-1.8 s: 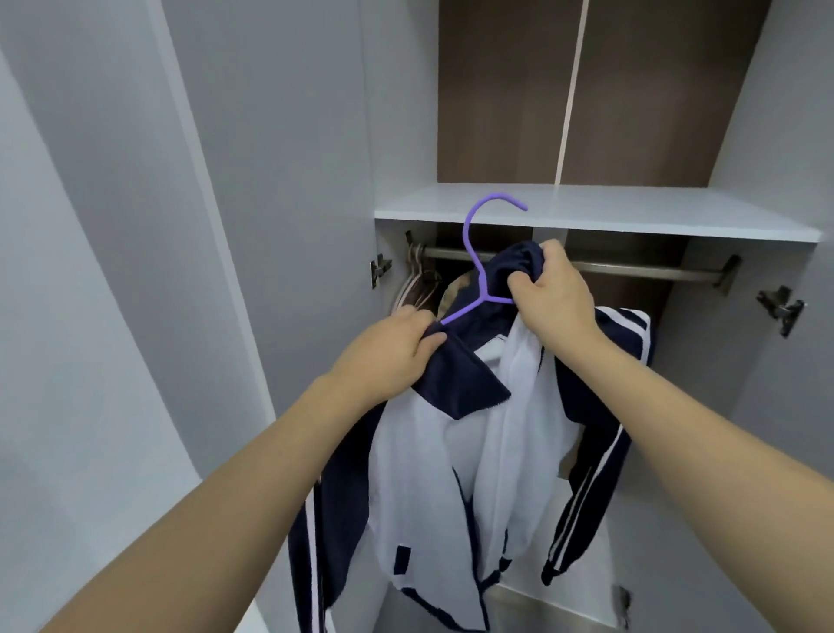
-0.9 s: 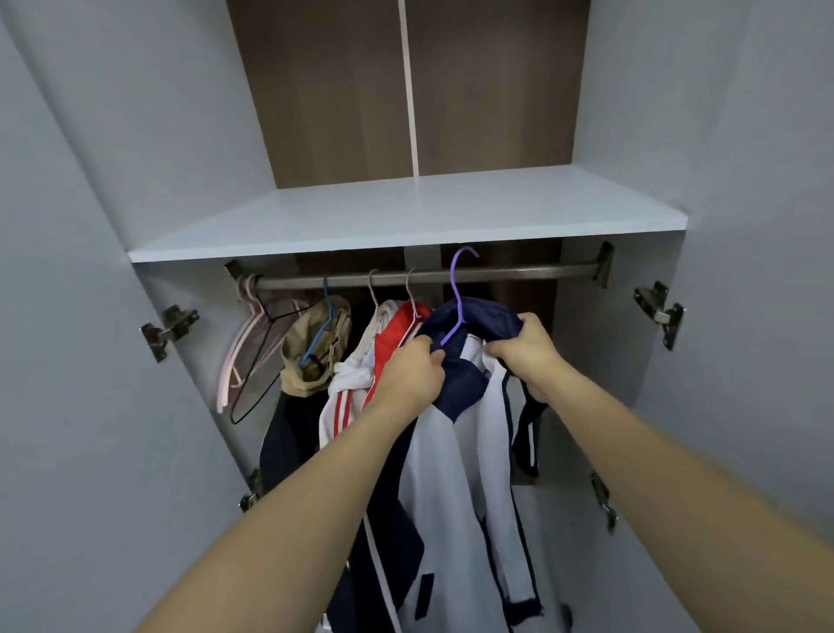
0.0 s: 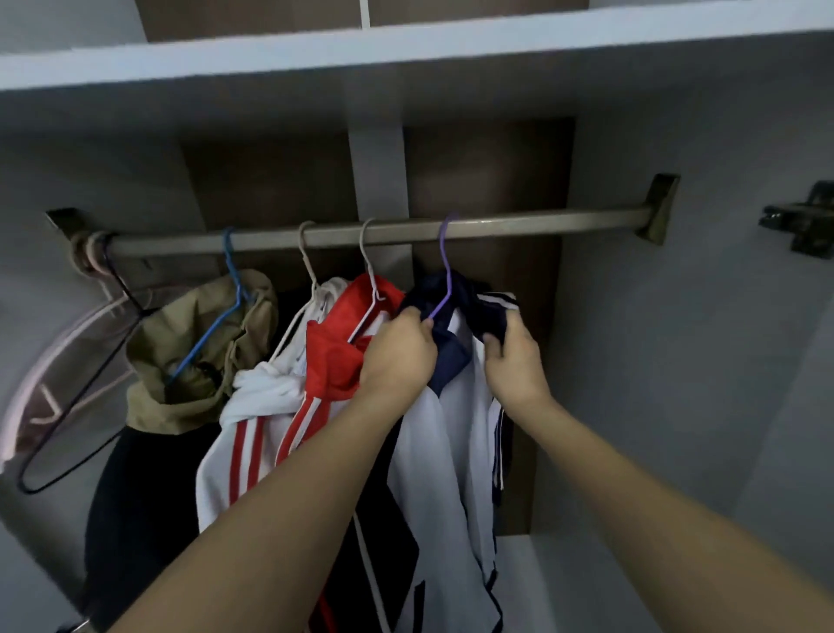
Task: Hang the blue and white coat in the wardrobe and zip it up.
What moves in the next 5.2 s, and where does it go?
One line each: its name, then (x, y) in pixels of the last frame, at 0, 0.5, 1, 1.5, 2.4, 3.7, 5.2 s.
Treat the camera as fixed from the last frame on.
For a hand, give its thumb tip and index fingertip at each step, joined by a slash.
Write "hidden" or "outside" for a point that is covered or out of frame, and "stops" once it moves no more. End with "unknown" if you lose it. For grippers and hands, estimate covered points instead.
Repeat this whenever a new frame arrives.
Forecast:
navy and white zip jacket: (437, 463) (437, 467) (421, 457) (430, 482) (438, 594) (443, 601) (444, 585)
purple plastic hanger: (448, 287) (475, 459) stops
left hand: (423, 318)/(417, 333) (429, 459)/(435, 422) (441, 602)/(437, 588) outside outside outside outside
right hand: (490, 335)/(485, 313) (460, 443)/(459, 436) (476, 542)/(470, 535) (517, 599)/(513, 596) outside outside outside

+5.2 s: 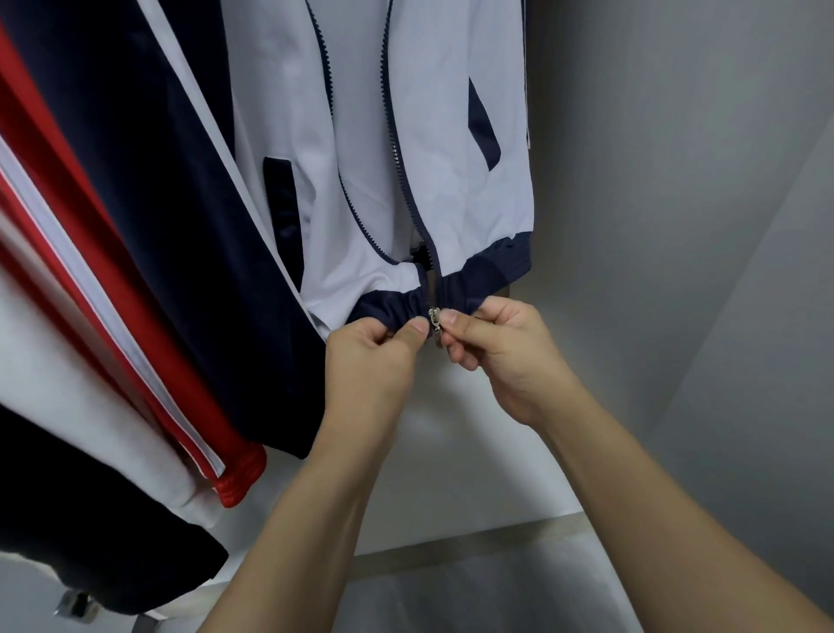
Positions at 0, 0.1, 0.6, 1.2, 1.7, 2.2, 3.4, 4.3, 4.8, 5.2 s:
navy and white zip jacket: (365, 150) (363, 148) (362, 152) (370, 160) (366, 144) (376, 91) outside hidden hidden hidden
left hand: (421, 318)/(383, 353) (419, 319)/(398, 361) (467, 337)/(428, 349) (455, 357)/(424, 354) (426, 308)/(415, 313) (400, 194)/(408, 192) outside unknown
right hand: (438, 315)/(459, 327) (436, 318)/(454, 330) (456, 314)/(488, 337) (457, 314)/(510, 329) (446, 322)/(450, 335) (467, 313)/(491, 324) outside outside unknown

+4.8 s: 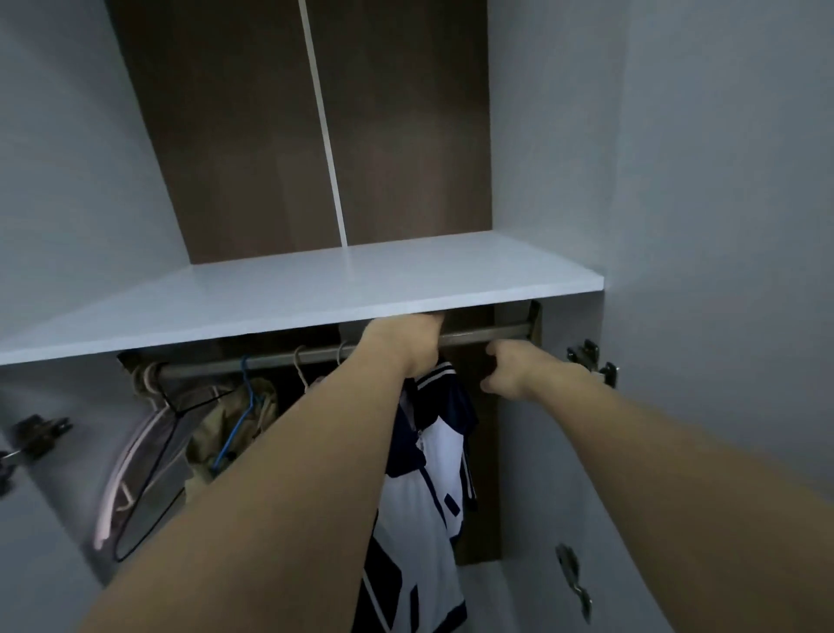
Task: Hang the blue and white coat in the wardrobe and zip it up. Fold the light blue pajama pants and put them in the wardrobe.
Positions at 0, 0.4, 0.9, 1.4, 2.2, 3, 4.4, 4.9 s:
left hand: (431, 341)/(431, 328) (473, 368)/(463, 337) outside unknown
right hand: (483, 382)/(488, 358) (541, 404)/(543, 356) unknown

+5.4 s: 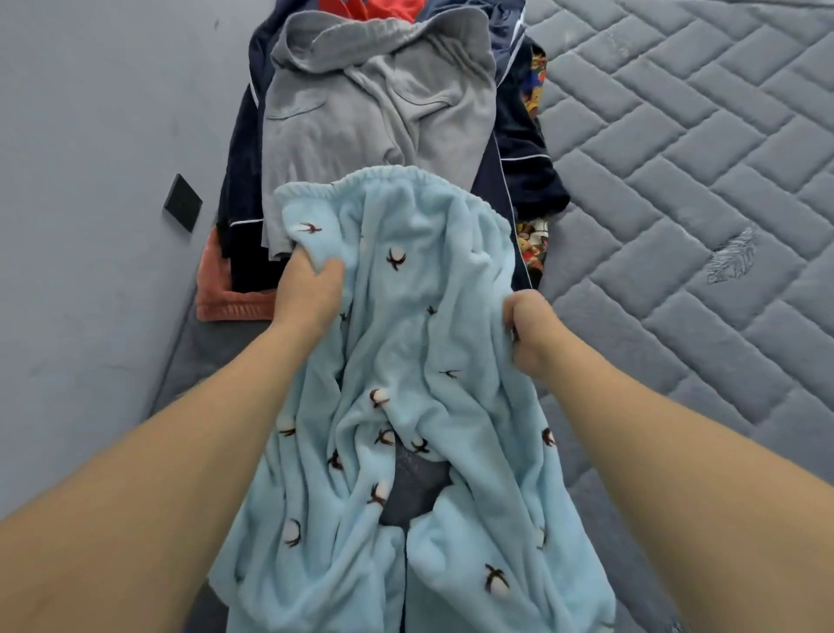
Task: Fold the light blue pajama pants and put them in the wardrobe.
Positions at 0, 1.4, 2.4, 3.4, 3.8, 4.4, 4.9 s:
light blue pajama pants: (404, 405) outside outside outside outside outside outside
left hand: (332, 263)/(334, 248) outside/(785, 375) (586, 476)/(560, 462) (520, 397)/(486, 394) (494, 395)/(491, 383) outside outside
right hand: (495, 320)/(482, 312) outside (746, 523)/(748, 532) (659, 511)/(631, 495) (587, 561)/(557, 542) outside outside

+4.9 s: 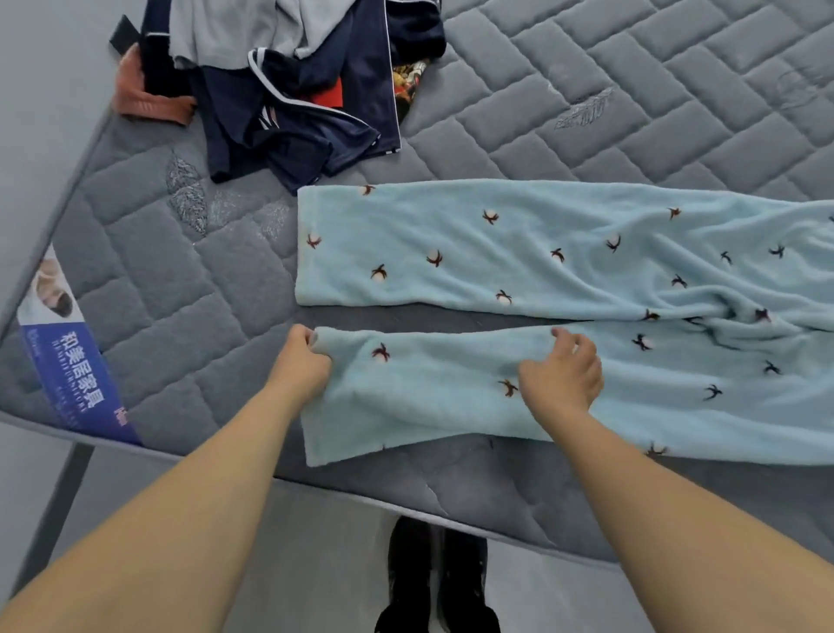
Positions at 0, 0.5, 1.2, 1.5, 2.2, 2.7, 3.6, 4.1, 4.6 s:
light blue pajama pants: (612, 313) (603, 326) (639, 334) (632, 335) (608, 341) (632, 333) (738, 354) (693, 269) (678, 266)
left hand: (321, 357)/(316, 346) (314, 366)/(303, 336) (459, 434)/(454, 412) (475, 470)/(482, 454) (329, 403)/(310, 405) (473, 399)/(453, 379) (805, 444)/(767, 447) (723, 182)/(699, 179) (685, 190)/(664, 201)
right hand: (538, 364)/(560, 329) (608, 414)/(608, 412) (676, 454)/(671, 453) (636, 468)/(629, 474) (454, 486)/(445, 472) (594, 442)/(589, 441) outside outside (795, 238)/outside

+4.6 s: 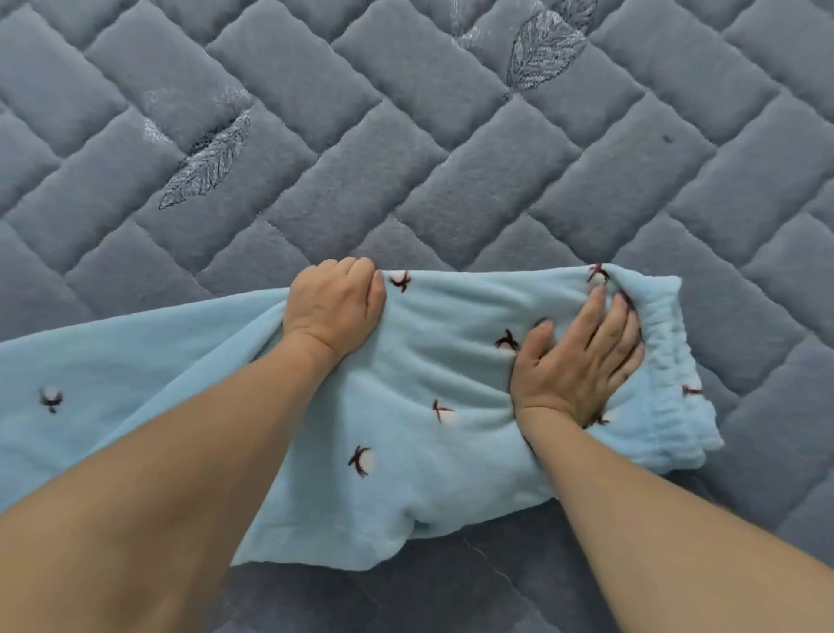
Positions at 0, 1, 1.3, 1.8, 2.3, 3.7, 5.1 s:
light blue pajama pants: (365, 411) (218, 466) (122, 481) (92, 459) (75, 467) (466, 479) (441, 421)
left hand: (375, 273)/(356, 291) (110, 554)/(89, 467) outside outside outside (530, 266)/(517, 273) (227, 335)/(238, 325)
right hand: (549, 320)/(607, 290) (185, 466)/(153, 389) (117, 457)/(114, 443) (75, 375)/(103, 352) outside/(9, 419) (409, 488)/(399, 471) (283, 480)/(348, 517)

